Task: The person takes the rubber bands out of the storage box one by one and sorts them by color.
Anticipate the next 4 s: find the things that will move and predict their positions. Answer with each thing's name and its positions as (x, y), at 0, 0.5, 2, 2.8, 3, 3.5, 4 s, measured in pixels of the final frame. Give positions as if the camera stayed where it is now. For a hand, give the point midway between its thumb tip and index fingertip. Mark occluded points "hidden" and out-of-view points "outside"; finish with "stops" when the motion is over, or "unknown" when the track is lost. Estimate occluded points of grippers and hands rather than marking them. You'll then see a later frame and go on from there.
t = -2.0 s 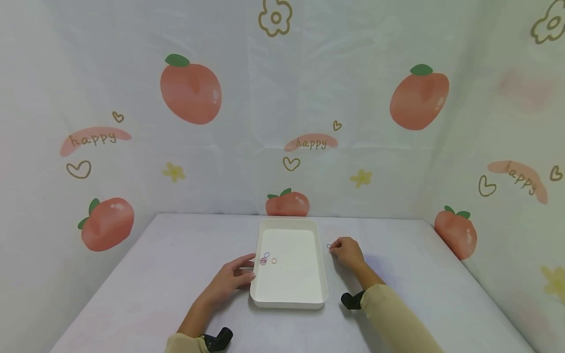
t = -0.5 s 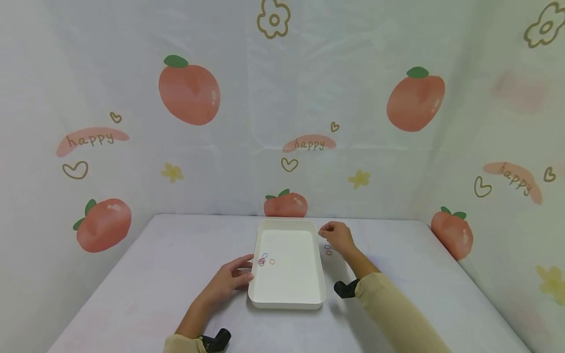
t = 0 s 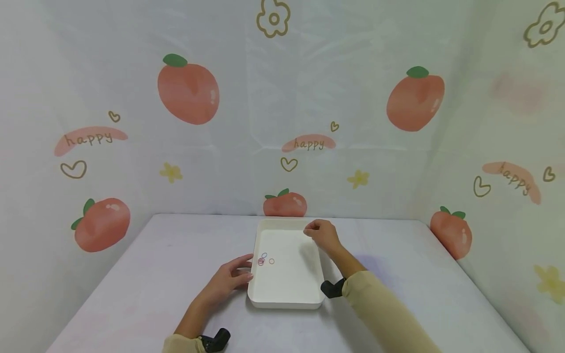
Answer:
red rubber band: (271, 262) (271, 262) (271, 262) (274, 262) (274, 260) (282, 253) (298, 247)
right hand: (303, 233) (291, 238) (269, 263) (271, 265) (273, 263) (279, 254) (296, 249)

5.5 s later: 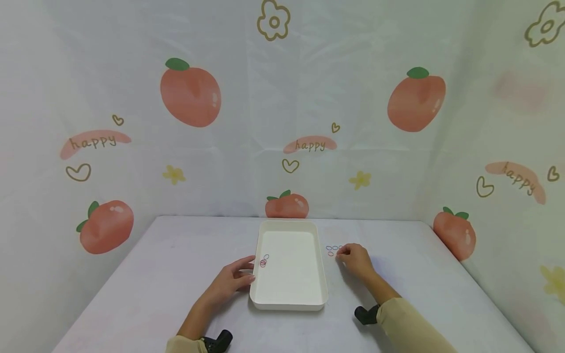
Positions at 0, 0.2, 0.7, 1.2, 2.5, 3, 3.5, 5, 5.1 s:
right hand: (338, 259) (337, 256) (336, 254) (336, 255) (314, 235) (296, 237) (282, 244) (265, 261) (265, 261)

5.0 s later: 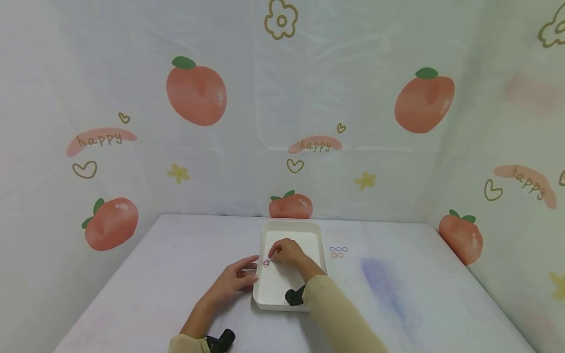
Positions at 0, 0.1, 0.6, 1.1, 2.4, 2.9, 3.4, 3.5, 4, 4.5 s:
blue rubber band: (269, 258) (271, 259) (273, 259) (278, 251) (324, 252) (342, 250) (347, 251) (347, 251) stops
right hand: (269, 261) (269, 261) (271, 260) (275, 253) (323, 253) (341, 252) (347, 251) stops

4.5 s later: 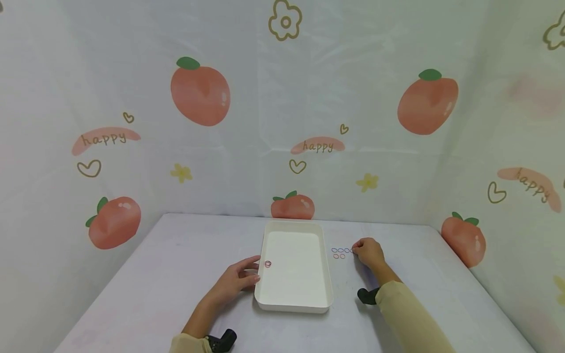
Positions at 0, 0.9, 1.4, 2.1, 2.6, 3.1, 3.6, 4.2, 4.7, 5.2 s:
right hand: (353, 253) (353, 240) (336, 232) (308, 236) (293, 245) (278, 256) (271, 258) (266, 267) stops

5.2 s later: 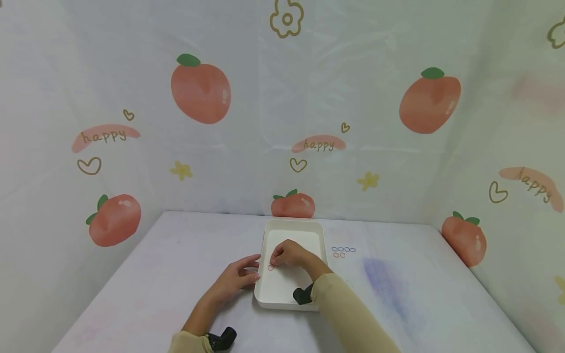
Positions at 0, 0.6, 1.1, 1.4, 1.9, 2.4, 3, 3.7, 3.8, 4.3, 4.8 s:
red rubber band: (272, 265) (273, 263) (272, 264) (271, 264) (271, 266) (274, 264) (286, 259) (319, 250) (323, 250) (336, 252) (347, 255)
right hand: (269, 266) (271, 264) (270, 264) (267, 266) (269, 269) (270, 266) (284, 260) (316, 251) (320, 251) (336, 252) (347, 257)

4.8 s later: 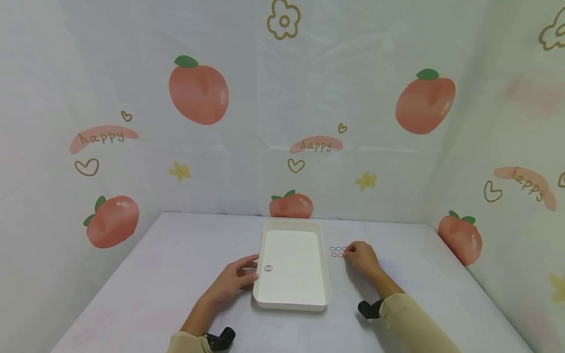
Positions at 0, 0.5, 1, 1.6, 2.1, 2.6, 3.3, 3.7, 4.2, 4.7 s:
right hand: (345, 257) (347, 257) (347, 256) (341, 245) (322, 235) (303, 237) (280, 254) (272, 264) (267, 269) (270, 270)

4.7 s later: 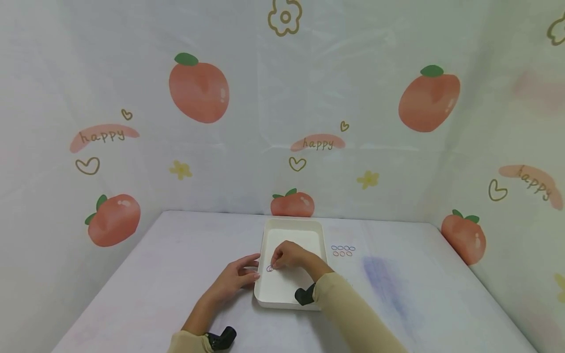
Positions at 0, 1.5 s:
red rubber band: (273, 267) (290, 253)
right hand: (271, 269) (287, 254)

